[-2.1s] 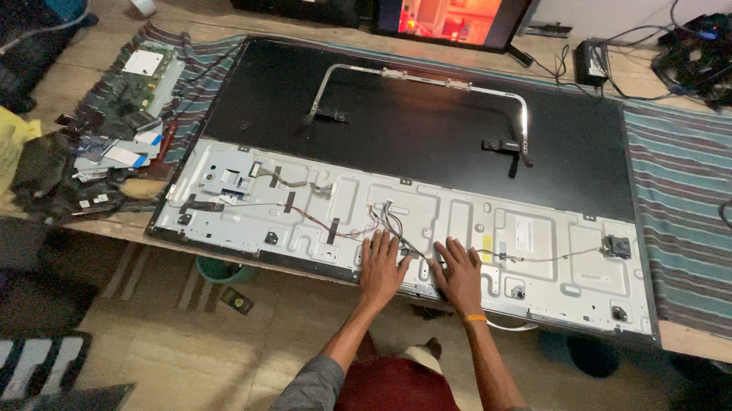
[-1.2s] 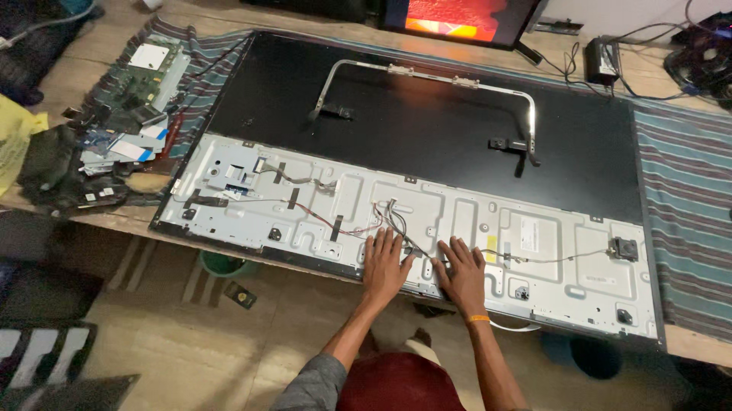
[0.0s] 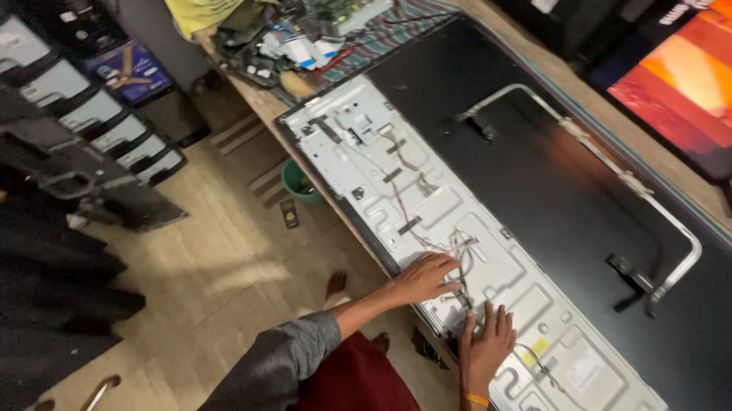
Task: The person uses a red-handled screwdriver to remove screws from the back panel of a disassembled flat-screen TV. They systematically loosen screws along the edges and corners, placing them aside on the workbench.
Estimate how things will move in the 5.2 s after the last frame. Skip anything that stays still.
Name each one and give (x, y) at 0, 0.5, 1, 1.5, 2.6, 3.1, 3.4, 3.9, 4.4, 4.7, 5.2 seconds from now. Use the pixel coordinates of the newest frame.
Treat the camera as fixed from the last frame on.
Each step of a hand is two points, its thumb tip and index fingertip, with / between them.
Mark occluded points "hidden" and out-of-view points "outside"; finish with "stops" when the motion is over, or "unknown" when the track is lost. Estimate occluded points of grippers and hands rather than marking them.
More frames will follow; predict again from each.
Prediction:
red-handled screwdriver: hidden hidden hidden hidden outside outside outside (435, 294) (377, 143) (395, 99) (338, 67)
left hand: (461, 289)/(460, 265) (349, 177)/(351, 168) (307, 156)/(314, 152) (348, 227)/(357, 224) outside outside/(553, 402) (560, 388)/(555, 376) (408, 293)/(406, 269) (342, 157)/(346, 163) (324, 69)/(322, 69) (343, 68)/(342, 67)
right hand: (471, 314)/(488, 302) (360, 205)/(368, 195) (327, 197)/(340, 187) (357, 258)/(367, 257) outside unknown

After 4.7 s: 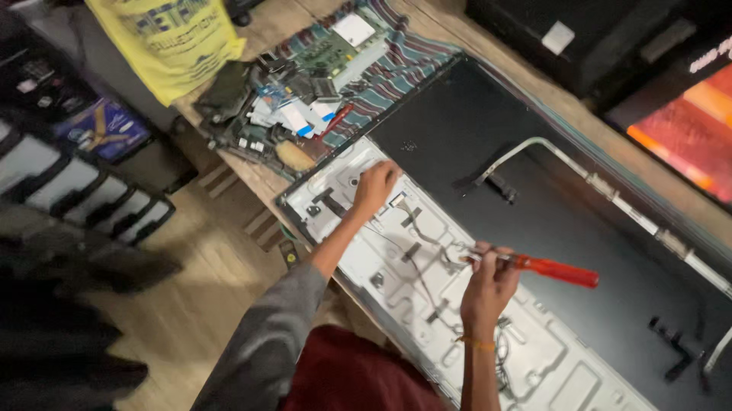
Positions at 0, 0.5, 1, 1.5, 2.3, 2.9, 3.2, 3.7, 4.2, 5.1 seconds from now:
red-handled screwdriver: (531, 264) (448, 214) (422, 192) (386, 214) (313, 222) (303, 179) (301, 177) (291, 171) (287, 189) (246, 178)
small black screw: hidden hidden (362, 171) (335, 210) (279, 222) hidden hidden hidden hidden hidden
left hand: (396, 170)/(394, 170) (401, 145)/(399, 143) (352, 169)/(360, 175) (323, 210)/(332, 208) (272, 217)/(279, 222) (246, 222)/(256, 233) (241, 219)/(249, 231) (243, 216)/(250, 229) (281, 198)/(280, 176) (273, 176)/(279, 170)
right hand: (494, 252)/(495, 246) (421, 201)/(424, 199) (391, 179)/(398, 179) (352, 211)/(361, 207) (281, 221)/(282, 215) (283, 187)/(282, 188) (281, 186)/(284, 184) (274, 188)/(278, 180) (298, 204)/(298, 193) (250, 180)/(249, 170)

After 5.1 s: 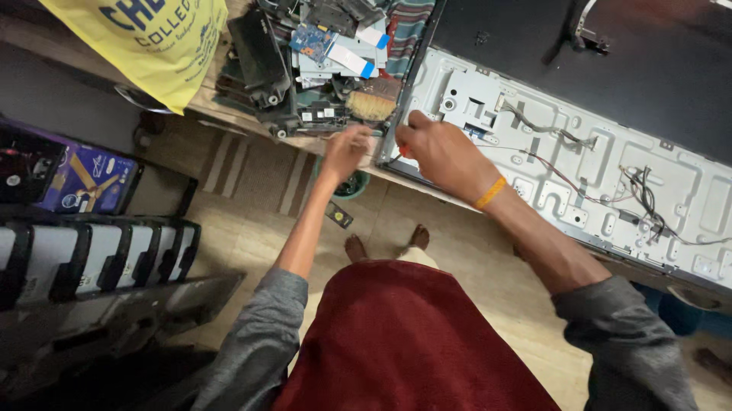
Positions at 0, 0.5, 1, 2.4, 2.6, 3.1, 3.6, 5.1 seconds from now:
red-handled screwdriver: (405, 148) (413, 158) (539, 191) (532, 243) (532, 243) (537, 249) (531, 270) (529, 212)
small black screw: hidden hidden hidden (453, 206) (452, 206) (456, 212) (459, 233) hidden
left hand: (375, 139)/(373, 130) (421, 73)/(417, 73) (450, 53)/(444, 47) (441, 200)/(448, 202) (443, 202)/(450, 203) (448, 208)/(454, 210) (453, 227)/(457, 230) (417, 333)/(451, 324)
right hand: (408, 149)/(402, 138) (390, 162)/(405, 146) (508, 177)/(507, 175) (493, 220)/(513, 220) (493, 221)/(514, 220) (495, 224)/(515, 225) (495, 246)/(497, 240) (496, 210)/(500, 204)

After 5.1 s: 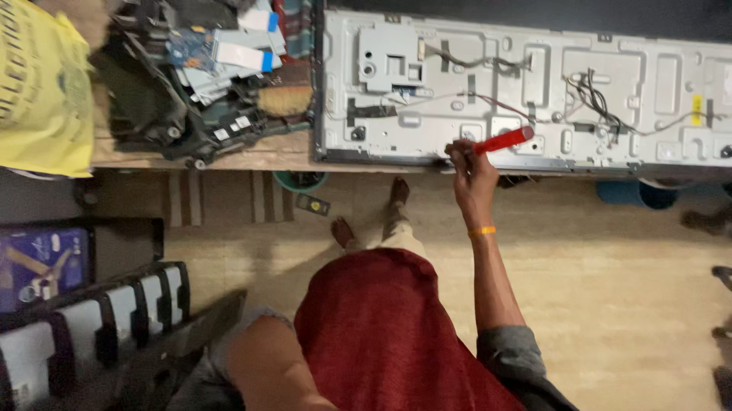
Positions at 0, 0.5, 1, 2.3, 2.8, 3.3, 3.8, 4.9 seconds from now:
red-handled screwdriver: (487, 145) (482, 151) (477, 148) (470, 157) (471, 141) (582, 172) (637, 188) (634, 161)
small black screw: hidden hidden hidden hidden hidden (480, 161) (534, 178) hidden
left hand: (335, 386)/(379, 352) (247, 403)/(322, 351) (301, 76)/(327, 89) outside (410, 121)/(411, 119) (466, 160)/(473, 161) (527, 179)/(530, 180) (492, 195)/(498, 205)
right hand: (454, 152)/(457, 145) (453, 154)/(455, 150) (449, 154)/(453, 149) (445, 155)/(450, 146) (446, 147)/(453, 146) (532, 163)/(529, 161) (588, 181)/(583, 177) (603, 163)/(598, 163)

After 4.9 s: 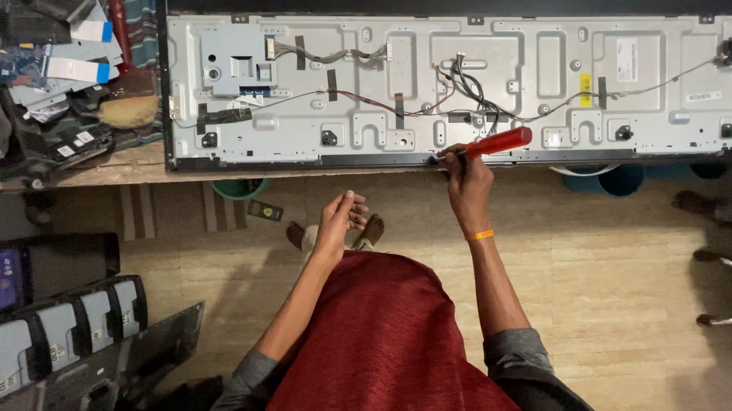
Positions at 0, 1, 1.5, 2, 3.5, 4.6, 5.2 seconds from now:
red-handled screwdriver: (483, 147) (467, 146) (464, 155) (477, 169) (616, 201) (620, 213) (608, 225)
left hand: (349, 193)/(363, 202) (347, 196)/(361, 204) (288, 142)/(302, 148) (245, 6)/(235, 3) (488, 173)/(492, 178) (515, 200)/(519, 203) (520, 204)/(521, 221)
right hand: (451, 152)/(448, 152) (437, 156)/(444, 150) (441, 160)/(445, 148) (452, 159)/(456, 163) (567, 187)/(558, 184) (574, 209)/(563, 204) (566, 216)/(563, 208)

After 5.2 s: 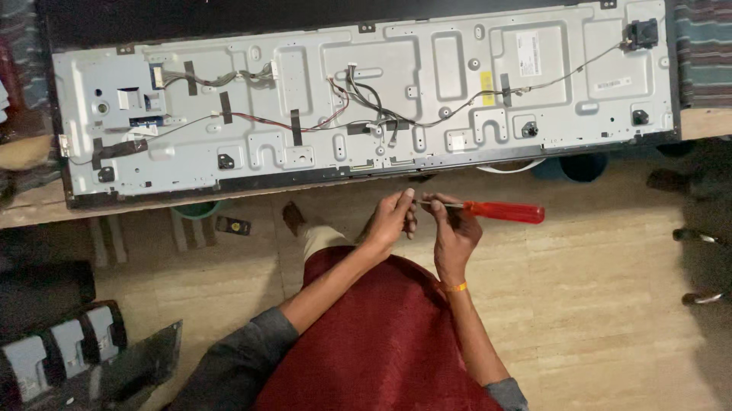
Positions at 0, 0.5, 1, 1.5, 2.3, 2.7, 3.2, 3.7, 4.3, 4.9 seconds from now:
red-handled screwdriver: (478, 209) (515, 175) (484, 161) (478, 157) (467, 162) (476, 175) (489, 174) (477, 174) (469, 167) (458, 173)
small black screw: (415, 201) (456, 166) hidden hidden hidden hidden hidden hidden hidden hidden
left hand: (410, 192)/(414, 210) (383, 188)/(392, 205) (373, 190)/(381, 205) (368, 190)/(377, 206) (356, 190)/(366, 206) (342, 184)/(353, 197) (291, 173)/(300, 179) (191, 152)/(194, 156) (123, 150)/(126, 149) (135, 98)/(132, 97)
right hand: (437, 202)/(437, 194) (476, 169)/(473, 166) (453, 161)/(451, 159) (448, 160)/(449, 159) (439, 163)/(446, 160) (446, 170)/(453, 174) (451, 171)/(453, 171) (446, 167)/(467, 161) (444, 171)/(447, 163) (437, 171)/(444, 163)

